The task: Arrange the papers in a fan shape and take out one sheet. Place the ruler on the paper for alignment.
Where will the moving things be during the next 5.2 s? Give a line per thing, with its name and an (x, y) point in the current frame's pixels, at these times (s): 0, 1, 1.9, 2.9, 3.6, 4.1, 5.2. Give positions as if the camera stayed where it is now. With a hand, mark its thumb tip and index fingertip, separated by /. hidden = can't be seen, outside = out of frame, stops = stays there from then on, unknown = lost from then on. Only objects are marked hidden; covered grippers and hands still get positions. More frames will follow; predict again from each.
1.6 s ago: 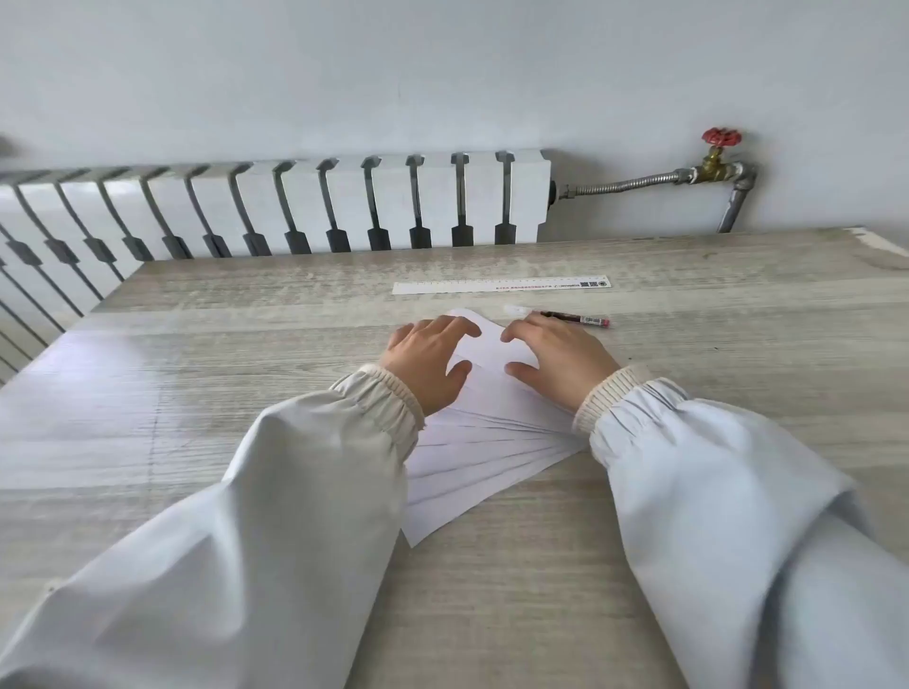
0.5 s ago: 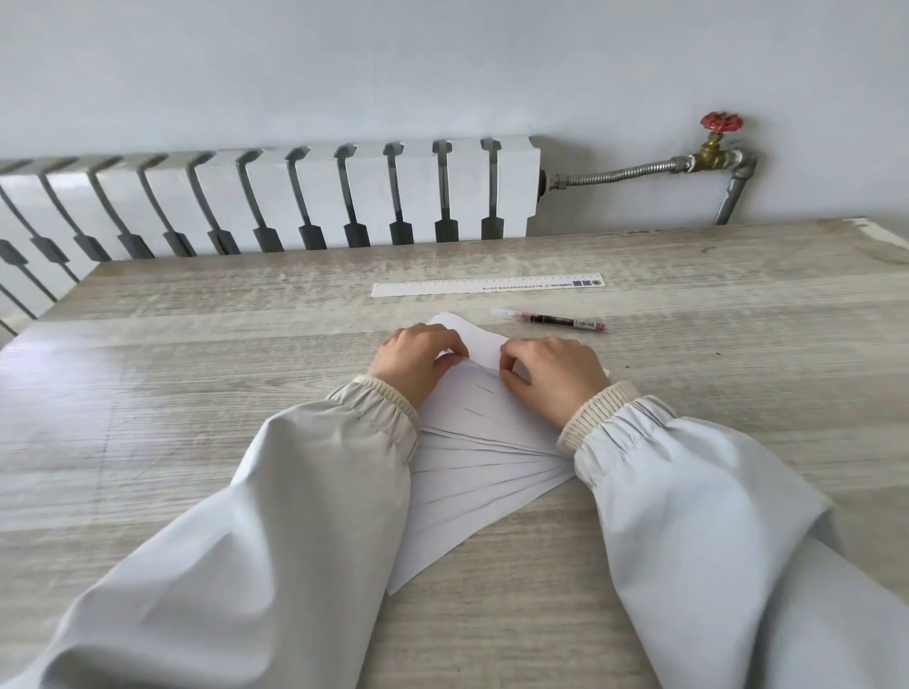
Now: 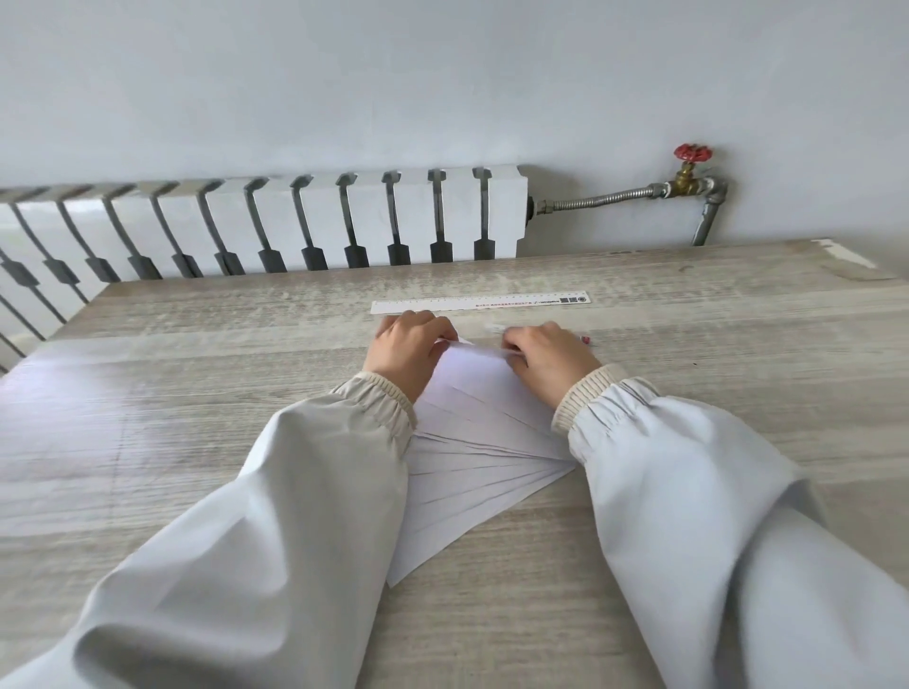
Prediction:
white paper sheet: (483, 349) (473, 493) (500, 582) (498, 577) (505, 591) stops
left hand: (442, 332)/(450, 333) (405, 525)/(415, 518) (444, 657)/(441, 651) (444, 651)/(453, 629) (396, 403)/(413, 401) (402, 274)/(410, 271) (399, 310)/(403, 301)
right hand: (513, 346)/(509, 355) (558, 505)/(486, 484) (544, 653)/(504, 585) (537, 646)/(502, 591) (528, 416)/(512, 410) (524, 289)/(512, 281) (519, 297)/(509, 295)

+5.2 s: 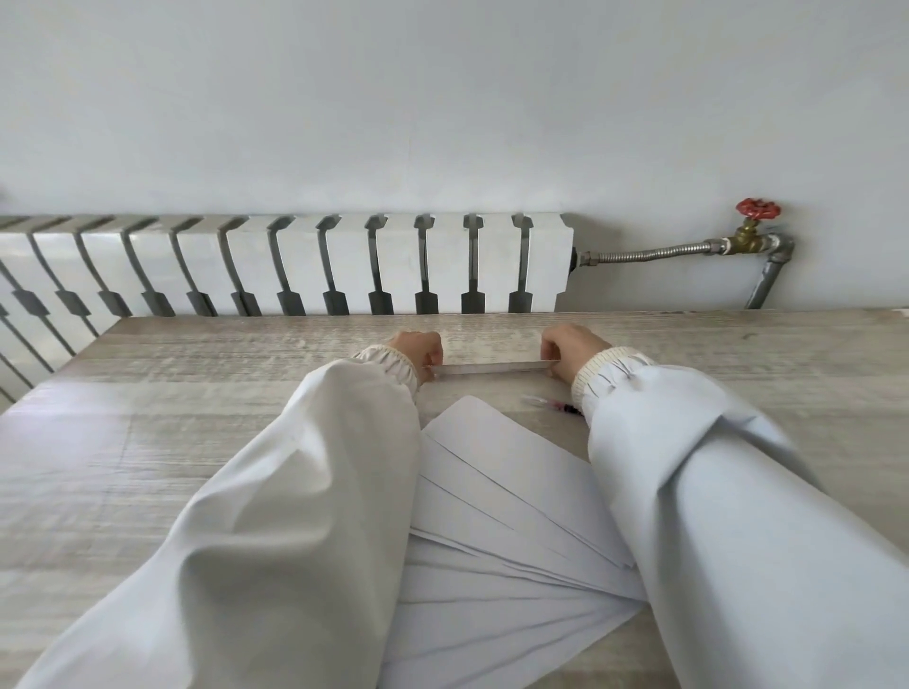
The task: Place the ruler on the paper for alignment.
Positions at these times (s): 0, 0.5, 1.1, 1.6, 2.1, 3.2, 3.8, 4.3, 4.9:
white ruler: (497, 368) (514, 323) (591, 484) outside outside outside outside outside outside
left hand: (425, 370)/(429, 359) (421, 340)/(428, 305) (394, 505)/(406, 449) outside outside outside outside outside outside
right hand: (561, 362)/(548, 357) (580, 307)/(558, 310) (597, 521)/(601, 449) outside/(621, 686) outside outside outside outside outside

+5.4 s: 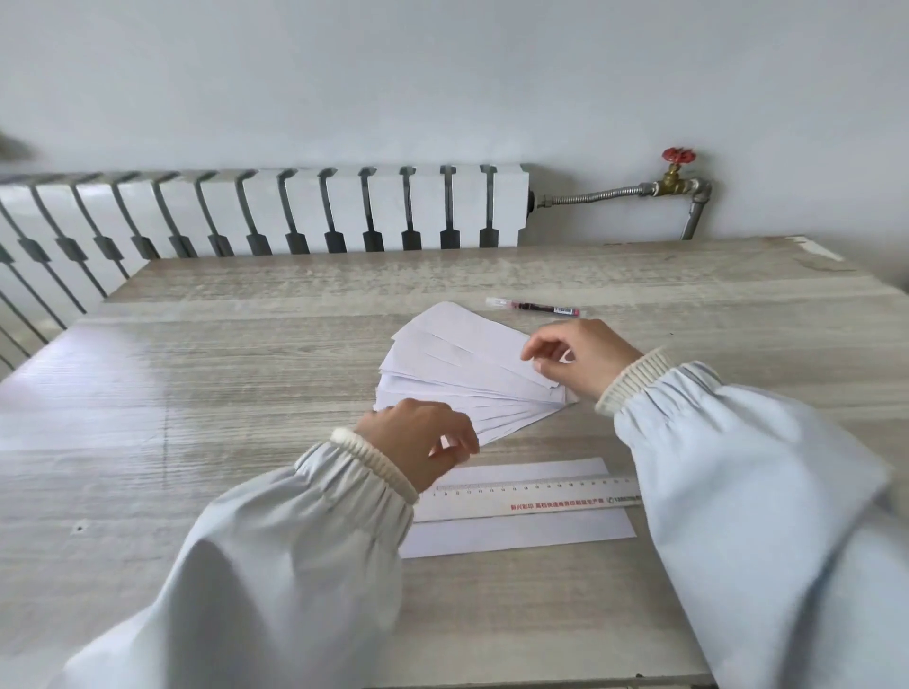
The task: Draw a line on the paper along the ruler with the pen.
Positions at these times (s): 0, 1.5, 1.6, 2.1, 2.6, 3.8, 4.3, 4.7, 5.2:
black and pink pen: (543, 308) (518, 306) (513, 302) (519, 330) (503, 399) (503, 381) (501, 383) (498, 393) (518, 387)
translucent pen cap: (498, 303) (494, 305) (486, 298) (476, 322) (466, 393) (411, 376) (350, 406) (350, 412) (350, 420)
left hand: (467, 439)/(480, 446) (482, 303)/(483, 290) (482, 294)/(480, 285) (483, 317)/(472, 312) (462, 379)/(441, 406) (406, 360)/(404, 379) (350, 406)/(349, 398) (350, 413)/(348, 402) (367, 407)/(373, 393)
right hand: (536, 361)/(522, 362) (537, 299)/(526, 299) (532, 297)/(519, 295) (491, 325)/(506, 348) (474, 390)/(487, 403) (501, 377)/(482, 378) (507, 394)/(489, 381) (502, 404)/(482, 388) (514, 368)/(499, 354)

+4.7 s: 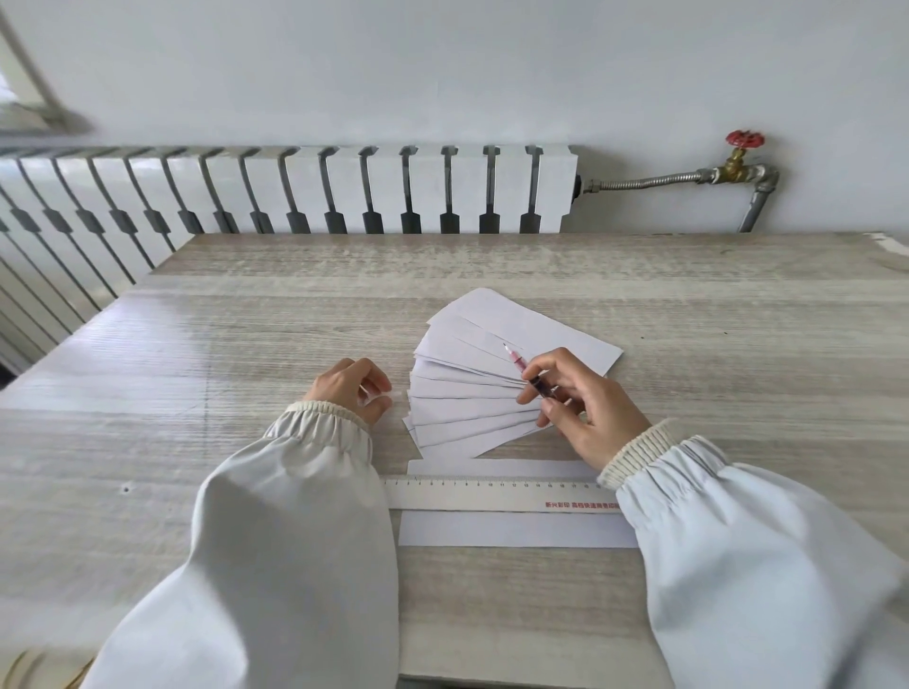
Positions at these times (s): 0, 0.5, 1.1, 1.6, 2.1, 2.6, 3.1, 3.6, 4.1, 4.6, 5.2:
black and pink pen: (538, 384) (561, 380) (527, 382) (483, 411) (466, 425) (463, 430) (462, 431) (466, 432) (470, 430) (470, 432) (499, 431)
left hand: (384, 395)/(383, 384) (403, 389)/(409, 376) (414, 477)/(418, 475) (412, 484)/(411, 487) (409, 483)/(405, 486) (411, 484)/(405, 486) (410, 483)/(407, 485) (409, 484)/(406, 485) (416, 490)/(421, 481) (422, 496)/(428, 481) (423, 500)/(428, 489)
right hand: (542, 395)/(522, 378) (558, 359)/(543, 343) (496, 376)/(503, 396) (456, 411)/(464, 426) (434, 431)/(442, 443) (429, 440)/(432, 449) (427, 442)/(431, 451) (435, 442)/(440, 452) (436, 445)/(441, 453) (439, 445)/(444, 451) (467, 447)/(469, 454)

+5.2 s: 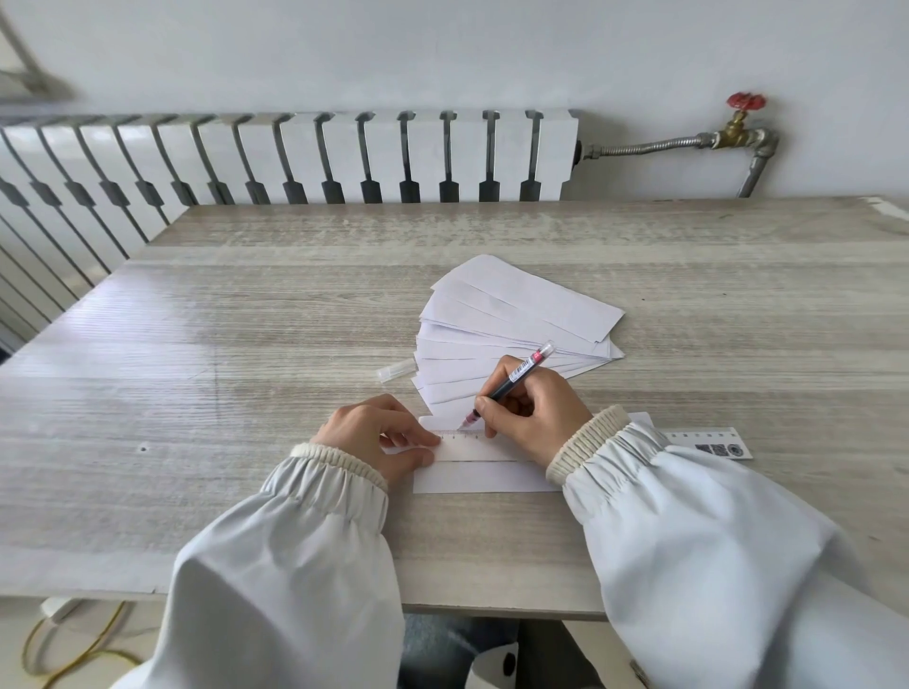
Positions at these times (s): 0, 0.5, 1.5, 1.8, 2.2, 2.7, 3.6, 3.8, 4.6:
black and pink pen: (507, 385) (539, 384) (552, 385) (552, 387) (563, 381) (588, 382) (605, 384) (605, 384) (620, 384)
left hand: (434, 453)/(439, 443) (434, 453)/(439, 442) (490, 451)/(507, 436) (492, 449)/(507, 436) (492, 451)/(505, 438) (493, 450)/(506, 438) (538, 451)/(561, 434) (539, 450)/(562, 434) (539, 443)/(559, 429)
right hand: (477, 401)/(479, 407) (507, 396)/(514, 404) (517, 400)/(525, 407) (516, 400)/(523, 405) (527, 396)/(531, 401) (555, 396)/(564, 404) (570, 398)/(581, 404) (568, 397)/(582, 403) (585, 396)/(596, 402)

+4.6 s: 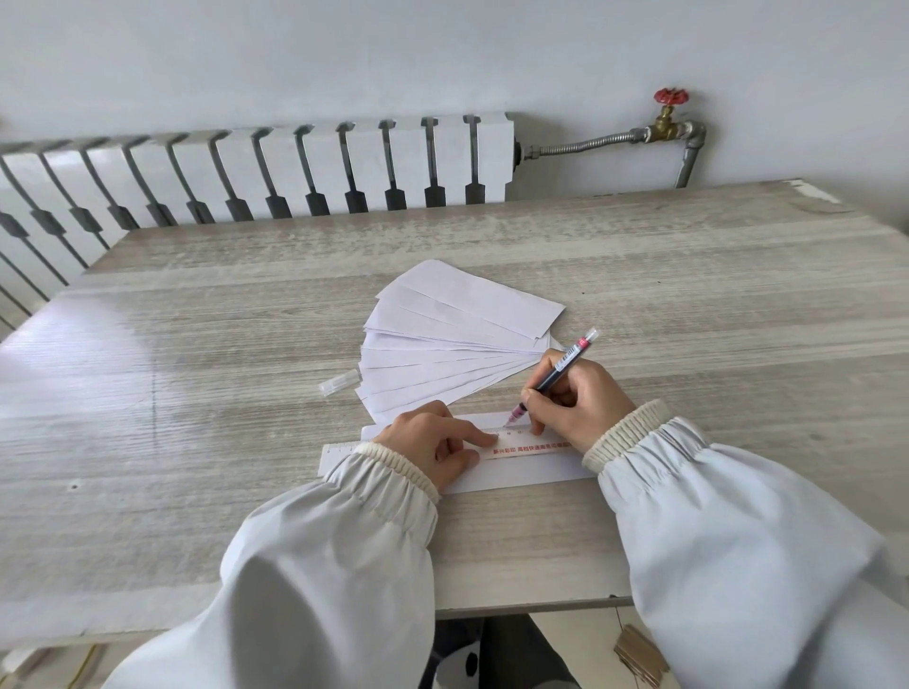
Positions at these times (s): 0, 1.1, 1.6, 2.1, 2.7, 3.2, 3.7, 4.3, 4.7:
black and pink pen: (551, 378) (568, 375) (580, 374) (591, 375) (592, 374) (592, 373) (596, 374) (615, 372) (625, 371)
left hand: (479, 442)/(500, 426) (480, 441)/(501, 426) (480, 443)/(501, 427) (478, 445)/(499, 429) (525, 444)/(541, 429) (545, 439)/(565, 429) stops
right hand: (521, 392)/(529, 398) (536, 389)/(544, 396) (547, 386)/(556, 393) (558, 385)/(566, 394) (558, 388)/(570, 393) (558, 386)/(568, 392) (565, 386)/(575, 392) (581, 384)/(591, 391) (592, 383)/(600, 390)

